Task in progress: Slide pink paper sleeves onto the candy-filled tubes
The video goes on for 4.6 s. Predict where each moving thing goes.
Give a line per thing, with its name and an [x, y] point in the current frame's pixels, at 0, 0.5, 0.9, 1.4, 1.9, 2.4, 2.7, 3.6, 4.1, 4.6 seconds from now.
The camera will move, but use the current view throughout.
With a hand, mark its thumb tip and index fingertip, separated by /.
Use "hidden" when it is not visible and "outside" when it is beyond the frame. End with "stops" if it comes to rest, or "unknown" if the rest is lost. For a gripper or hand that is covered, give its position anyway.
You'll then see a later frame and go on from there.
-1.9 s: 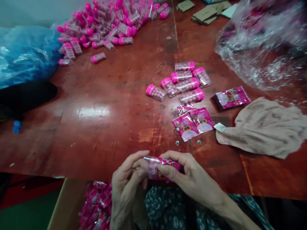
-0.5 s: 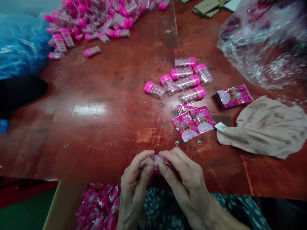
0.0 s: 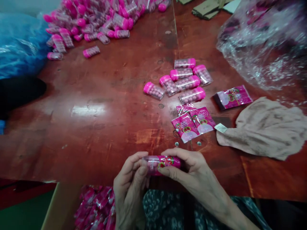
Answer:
candy tube with pink sleeve: [162, 165] [163, 170] [164, 167] [164, 160] [172, 186] [165, 188] [167, 177] [168, 166] [163, 160] [164, 162]
left hand: [146, 164]/[145, 155] [148, 165]/[148, 154] [153, 164]/[152, 150] [158, 163]/[158, 149] [168, 170]/[172, 163] [164, 169]/[168, 170] [161, 161]/[168, 160] [160, 161]/[169, 152] [159, 169]/[153, 157] [160, 174]/[146, 151]
right hand: [161, 168]/[159, 159] [169, 157]/[165, 173] [161, 162]/[160, 170] [163, 156]/[159, 155] [162, 191]/[162, 166] [158, 192]/[157, 177] [160, 178]/[161, 163] [169, 156]/[169, 151] [171, 160]/[171, 143] [170, 159]/[169, 155]

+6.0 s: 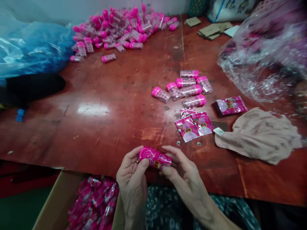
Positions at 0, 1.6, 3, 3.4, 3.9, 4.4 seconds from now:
candy tube with pink sleeve: [155, 158] [170, 162] [173, 174] [175, 176] [176, 177] [179, 179]
left hand: [148, 157]/[141, 148] [171, 167]/[158, 144] [159, 167]/[172, 163] [158, 169]/[168, 169] [162, 167]/[172, 166] [160, 171]/[167, 173]
right hand: [161, 166]/[161, 150] [167, 163]/[162, 158] [169, 164]/[166, 163] stops

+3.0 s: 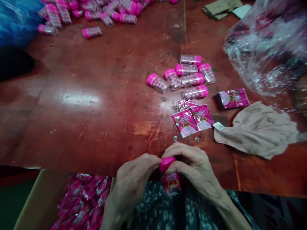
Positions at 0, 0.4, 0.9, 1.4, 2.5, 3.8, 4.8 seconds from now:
candy tube with pink sleeve: [170, 176] [172, 177] [173, 179] [176, 180] [162, 176] [166, 174] [161, 181]
left hand: [155, 167]/[170, 163] [152, 167]/[164, 168] [158, 166]/[169, 166] [155, 170]/[163, 172] [150, 162]/[157, 159] [163, 185]/[163, 166] [161, 178]/[164, 164]
right hand: [166, 164]/[163, 163] [166, 164]/[164, 162] [167, 163]/[165, 161] [167, 162]/[164, 162] [165, 157]/[162, 158] [174, 164]/[167, 163] [190, 148]/[182, 151]

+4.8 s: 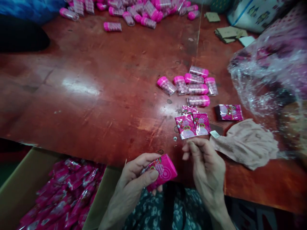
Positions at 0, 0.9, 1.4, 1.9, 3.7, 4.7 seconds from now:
candy tube with pink sleeve: [159, 172] [158, 171] [145, 189] hidden hidden hidden
left hand: [160, 170]/[163, 158] [158, 176]/[157, 161] [146, 210]/[151, 194] unknown
right hand: [189, 148]/[182, 149] [180, 169]/[174, 161] [151, 184]/[154, 160] [132, 200]/[127, 180] [259, 162]/[271, 146] [266, 154]/[255, 152]

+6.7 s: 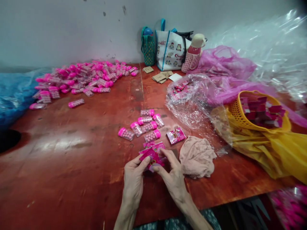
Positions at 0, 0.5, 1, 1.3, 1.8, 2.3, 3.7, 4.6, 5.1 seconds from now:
pink printed sleeve: [152, 158] [146, 165] [136, 164] [135, 166] [121, 169] [114, 166] [114, 161] [115, 155] [121, 152]
clear candy tube with pink cap: [152, 135] [152, 135] [152, 135] [152, 135] [152, 135] [148, 138] [135, 165] [134, 166] [138, 164]
left hand: [151, 157]/[152, 154] [146, 162]/[146, 159] [140, 166]/[133, 158] [137, 169]/[132, 170] [117, 164]/[116, 164] [107, 164]/[106, 161] [116, 157]/[119, 154] [117, 159]/[129, 155] [128, 157]/[132, 154]
right hand: [155, 164]/[158, 151] [150, 162]/[148, 169] [146, 163]/[143, 170] [144, 166]/[140, 170] [148, 149]/[146, 147] [144, 141]/[142, 136] [134, 173]/[134, 157] [131, 170]/[130, 159] [134, 169]/[133, 159]

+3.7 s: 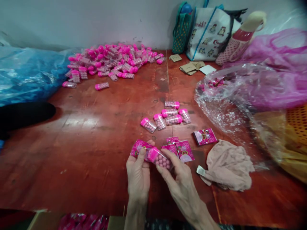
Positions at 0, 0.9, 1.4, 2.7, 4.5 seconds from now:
pink printed sleeve: [141, 150] [142, 145] [148, 143] [148, 153] [153, 147]
clear candy tube with pink cap: [160, 158] [159, 159] [162, 157] [161, 177] [154, 170]
left hand: [145, 147]/[146, 144] [146, 149]/[156, 147] [155, 149]/[159, 147] [155, 157]/[167, 162] [158, 171]/[161, 164]
right hand: [161, 167]/[161, 151] [159, 164]/[157, 152] [160, 163]/[159, 151] [154, 179]/[147, 171] [155, 159]/[154, 168]

